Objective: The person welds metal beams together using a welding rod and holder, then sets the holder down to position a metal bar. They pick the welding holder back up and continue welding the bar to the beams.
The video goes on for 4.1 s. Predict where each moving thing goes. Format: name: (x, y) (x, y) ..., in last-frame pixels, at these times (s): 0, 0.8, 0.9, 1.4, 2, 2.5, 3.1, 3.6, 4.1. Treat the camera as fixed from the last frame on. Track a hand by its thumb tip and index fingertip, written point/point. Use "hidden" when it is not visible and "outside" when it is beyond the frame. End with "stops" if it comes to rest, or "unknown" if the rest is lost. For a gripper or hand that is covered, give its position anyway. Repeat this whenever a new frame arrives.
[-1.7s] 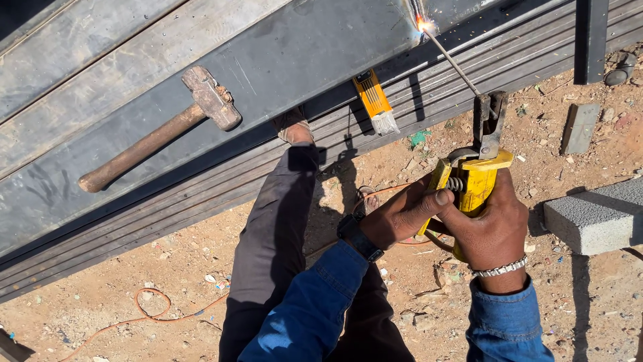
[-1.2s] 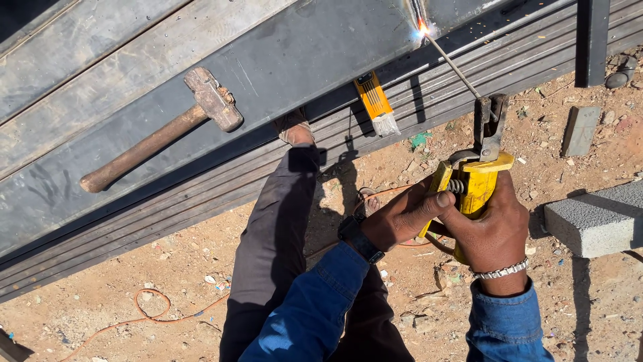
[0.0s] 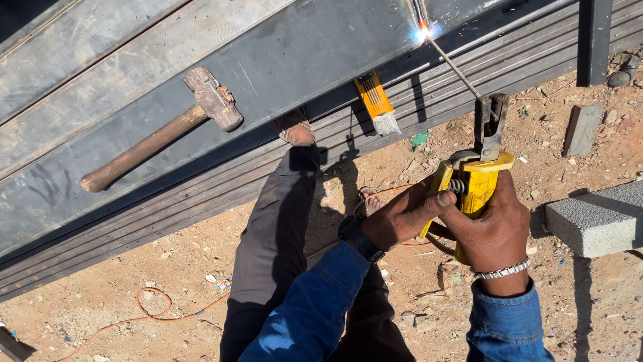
yellow electrode holder with welding rod: (479, 180) (477, 179) (479, 178) (482, 178) (482, 180) (480, 178) (493, 197) (341, 196) (301, 213)
dark L-shaped metal bar (chipping hammer): (595, 36) (595, 36) (595, 36) (595, 36) (595, 36) (595, 36) (595, 36) outside (491, 69)
left hand: (447, 200)/(462, 176) (445, 199)/(464, 179) (445, 199)/(464, 182) (445, 199)/(461, 174) (448, 198)/(466, 178) (445, 197)/(462, 175) (437, 243)/(475, 211) (325, 240)/(373, 195) (310, 246)/(327, 213)
right hand: (440, 194)/(476, 173) (435, 192)/(473, 168) (439, 193)/(476, 171) (437, 193)/(479, 166) (438, 194)/(479, 165) (440, 193)/(479, 163) (461, 216)/(488, 178) (591, 57)/(630, 45) (465, 125)/(464, 144)

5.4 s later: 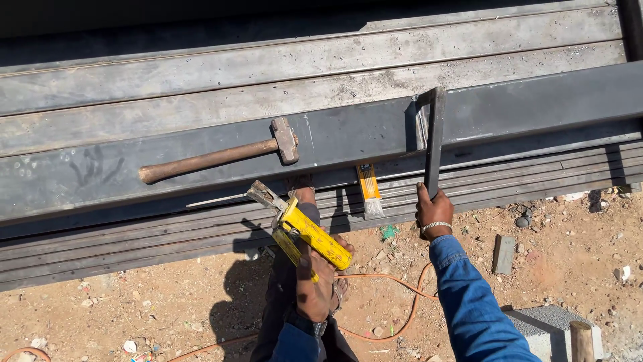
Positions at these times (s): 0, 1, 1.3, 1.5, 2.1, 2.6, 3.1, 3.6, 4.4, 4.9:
yellow electrode holder with welding rod: (301, 227) (311, 222) (314, 223) (318, 225) (310, 221) (320, 216) (323, 229) (323, 231) (342, 212) (352, 204)
dark L-shaped metal bar (chipping hammer): (434, 151) (458, 159) (462, 149) (441, 163) (470, 167) (434, 184) (429, 188) (450, 192) (428, 183) (436, 137)
left hand: (298, 252)/(322, 226) (310, 250)/(329, 227) (315, 251)/(332, 227) (316, 253)/(334, 229) (308, 246)/(331, 226) (316, 246)/(336, 224) (319, 260)/(339, 237) (318, 261)/(342, 233) (335, 238)/(356, 222) (348, 227)/(366, 221)
right hand: (418, 185)/(418, 200) (432, 199)/(431, 212) (432, 197)/(431, 211) (419, 201)/(420, 214) (433, 210)/(431, 223) (414, 223)/(413, 233) (408, 226)/(409, 237) (418, 228)/(415, 240) (403, 225)/(407, 237) (418, 175)/(421, 192)

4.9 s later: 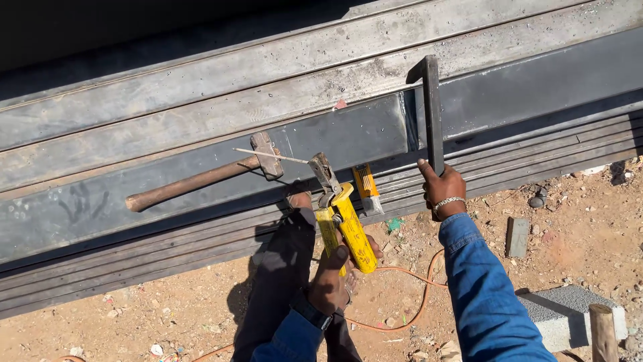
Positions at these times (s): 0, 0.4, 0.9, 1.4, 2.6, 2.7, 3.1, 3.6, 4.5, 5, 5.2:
yellow electrode holder with welding rod: (345, 214) (363, 207) (402, 211) (479, 185) (451, 150) (448, 148) stops
dark L-shaped metal bar (chipping hammer): (434, 123) (503, 99) (509, 87) stops
left hand: (340, 244)/(362, 227) (362, 235)/(379, 234) (400, 229)/(406, 224) (439, 208)/(464, 219) (411, 165)/(436, 167) (412, 165)/(434, 168) (413, 166)/(436, 168) (410, 164)/(432, 167) stops
right hand: (420, 159)/(425, 177) (494, 148)/(511, 149) (417, 248)/(407, 225) (453, 219)/(474, 190) (415, 178)/(471, 135) (414, 176)/(468, 134) stops

